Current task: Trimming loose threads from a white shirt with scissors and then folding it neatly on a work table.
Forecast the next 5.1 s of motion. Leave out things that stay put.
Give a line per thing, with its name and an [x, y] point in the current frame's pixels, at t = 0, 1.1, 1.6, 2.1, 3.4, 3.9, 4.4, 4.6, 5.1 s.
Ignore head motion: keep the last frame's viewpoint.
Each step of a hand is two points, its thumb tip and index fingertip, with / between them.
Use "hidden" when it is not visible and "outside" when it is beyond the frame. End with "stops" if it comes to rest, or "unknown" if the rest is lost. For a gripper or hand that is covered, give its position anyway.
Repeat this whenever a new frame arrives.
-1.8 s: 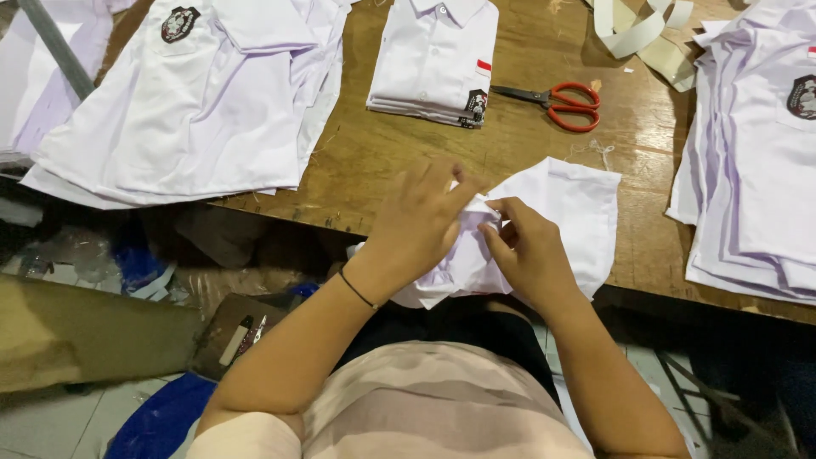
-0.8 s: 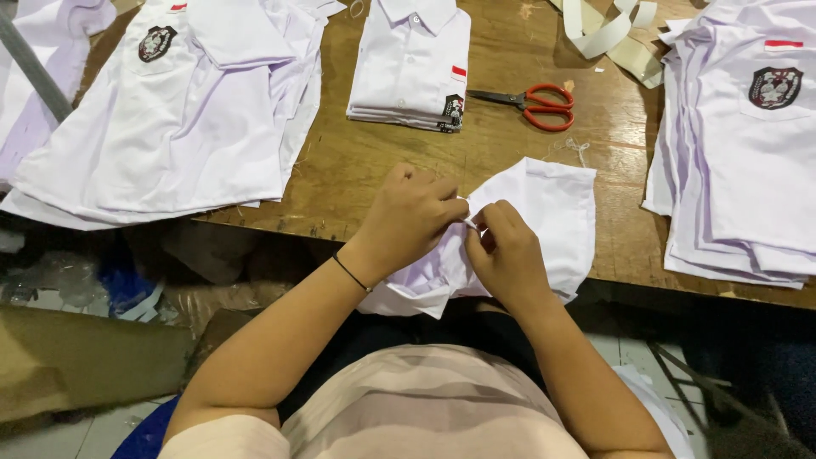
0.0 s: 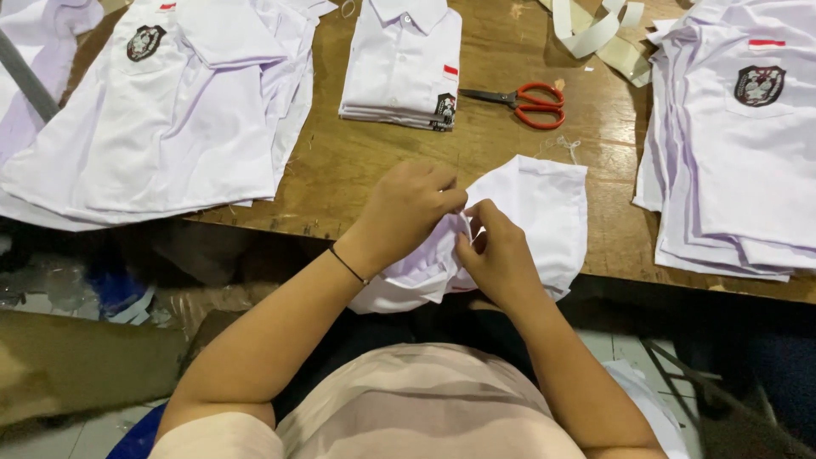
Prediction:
white short-sleeved shirt with badge: [456, 252] [448, 249] [454, 256] [439, 258] [526, 251] [443, 260] [439, 259] [436, 256] [436, 253]
left hand: [450, 204]/[451, 202] [411, 181]/[418, 182] [409, 215]/[422, 199] [392, 215]/[411, 196] [387, 169]/[378, 153] [417, 172]/[408, 161] [417, 179]/[407, 174] stops
right hand: [462, 238]/[466, 215] [490, 235]/[470, 189] [495, 198]/[473, 185] [511, 193]/[482, 172] [734, 187]/[692, 194] [518, 197]/[522, 188] [485, 182]/[474, 169] [485, 179]/[469, 174] [482, 157]/[485, 150]

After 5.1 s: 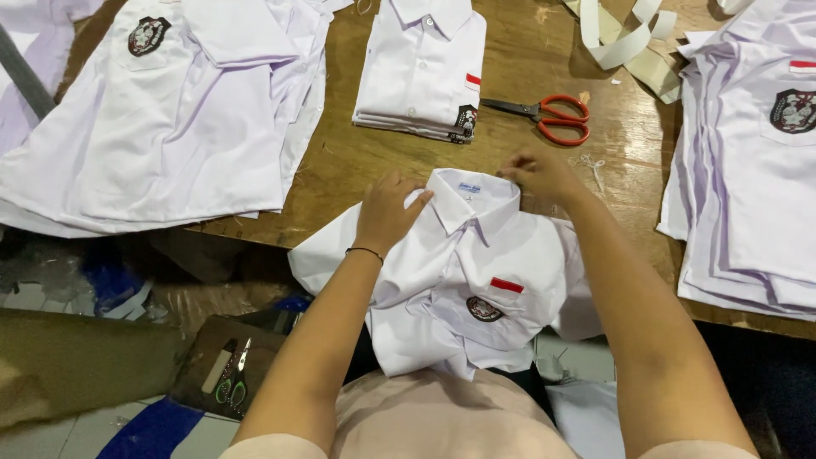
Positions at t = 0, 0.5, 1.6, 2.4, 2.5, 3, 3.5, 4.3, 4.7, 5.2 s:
left hand: [430, 197]/[421, 189] [440, 190]/[427, 186] [453, 177]/[436, 183] [452, 176]/[433, 176] [454, 175]/[435, 173] [472, 213]/[460, 183] [474, 216]/[461, 179] [468, 229]/[471, 184] [468, 229]/[469, 184] [465, 242]/[478, 200]
right hand: [502, 175]/[504, 168] [508, 177]/[512, 191] [500, 179]/[514, 195] [516, 180]/[526, 187] [507, 194]/[521, 186] [473, 215]/[496, 187] [518, 178]/[519, 185] [518, 203]/[509, 185] [527, 191]/[523, 181] [530, 218]/[537, 181]

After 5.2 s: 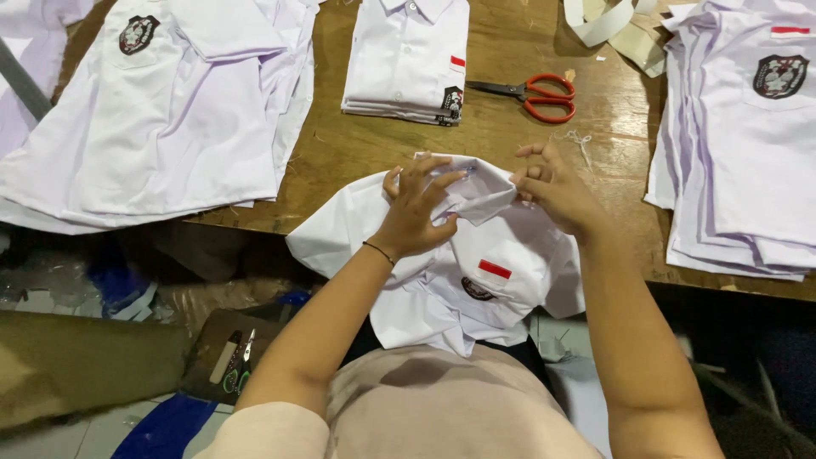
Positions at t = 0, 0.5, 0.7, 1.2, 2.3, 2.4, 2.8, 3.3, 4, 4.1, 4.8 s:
left hand: [453, 218]/[463, 175] [501, 189]/[486, 197] [496, 176]/[487, 183] [498, 176]/[488, 181] [483, 188]/[476, 187] [483, 183]/[476, 179] [469, 198]/[464, 179] [466, 180]/[457, 175] [449, 188]/[432, 172] [448, 187]/[432, 172] [436, 178]/[447, 156]
right hand: [515, 191]/[520, 154] [497, 205]/[505, 163] [507, 191]/[522, 177] [503, 188]/[504, 183] [491, 198]/[500, 192] [487, 200]/[494, 188] [485, 196]/[491, 186] [496, 189]/[505, 199] [483, 186]/[489, 173] [486, 182]/[486, 171] [497, 171]/[502, 166]

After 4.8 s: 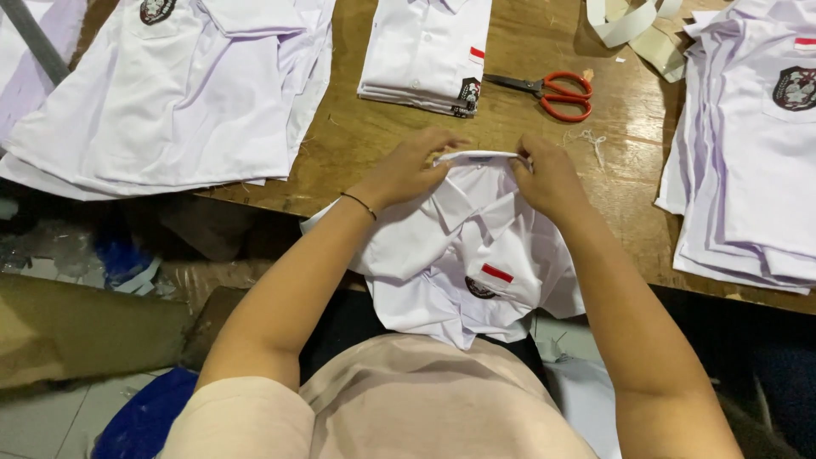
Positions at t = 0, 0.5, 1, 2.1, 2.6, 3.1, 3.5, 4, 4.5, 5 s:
white short-sleeved shirt with badge: [456, 249] [455, 246] [455, 247] [456, 248] [446, 228] [454, 235] [458, 227] [467, 228] stops
left hand: [454, 166]/[466, 144] [439, 179]/[423, 163] [436, 177]/[420, 162] [413, 181]/[401, 171] [378, 142]/[365, 139] [460, 198]/[469, 170] [483, 195]/[482, 181] [542, 158]/[510, 137] [525, 112]/[514, 113] [507, 151]/[506, 127]
right hand: [513, 164]/[518, 159] [512, 176]/[494, 162] [507, 181]/[514, 177] [491, 174]/[506, 157] [506, 136]/[528, 122] [530, 161]/[541, 134] [584, 243]/[599, 225] [607, 256]/[618, 258] [633, 236]/[641, 246] [648, 224]/[654, 230]

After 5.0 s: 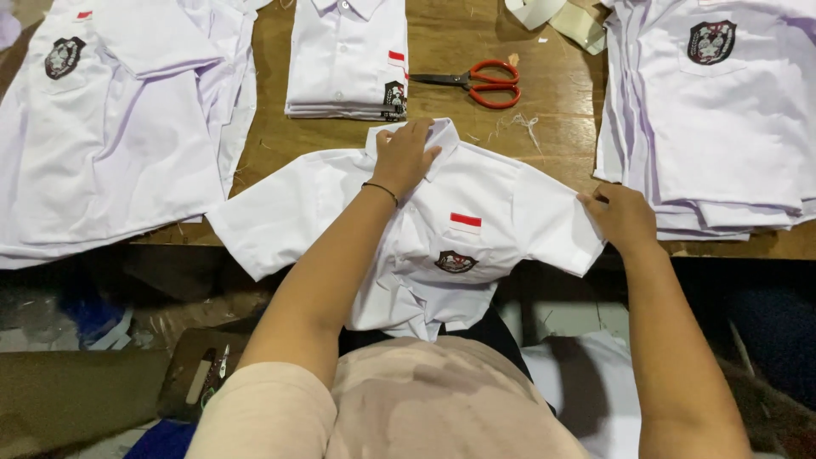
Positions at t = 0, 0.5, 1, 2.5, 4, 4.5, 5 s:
white short-sleeved shirt with badge: [414, 227] [405, 223] [387, 233] [392, 223] [402, 195] [401, 175] [418, 186]
left hand: [436, 148]/[432, 125] [287, 192]/[274, 168] [212, 218]/[190, 216] [311, 164]/[302, 160] [404, 73]/[383, 88] [317, 44]/[300, 68] [278, 123]/[270, 143]
right hand: [585, 197]/[592, 202] [467, 207]/[468, 193] [351, 140]/[376, 141] [366, 151]/[369, 135] [504, 251]/[513, 245] [528, 168]/[539, 178] [466, 185]/[471, 164]

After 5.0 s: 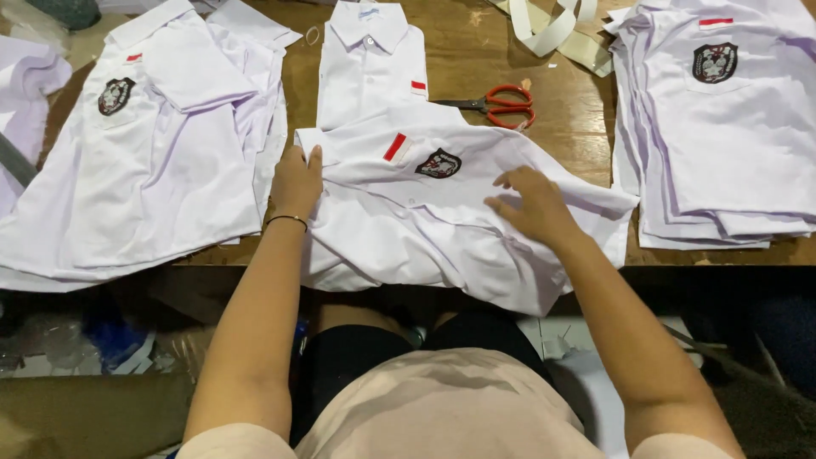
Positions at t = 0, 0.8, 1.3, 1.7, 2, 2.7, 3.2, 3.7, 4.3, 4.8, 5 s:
left hand: [317, 149]/[307, 168] [308, 144]/[305, 166] [312, 166]/[308, 187] [334, 175]/[322, 153] [416, 223]/[412, 197] [393, 218]/[356, 190] [458, 229]/[457, 198] [512, 246]/[511, 219] [501, 239]/[505, 221] [497, 236]/[502, 222] [489, 232]/[491, 226]
right hand: [495, 201]/[498, 182] [605, 226]/[603, 231] [592, 201]/[603, 213] [573, 208]/[580, 199] [424, 231]/[427, 203] [472, 234]/[488, 202] [583, 219]/[605, 211] [599, 224]/[608, 228] [551, 221]/[550, 211] [525, 227]/[527, 224] [530, 232]/[531, 222]

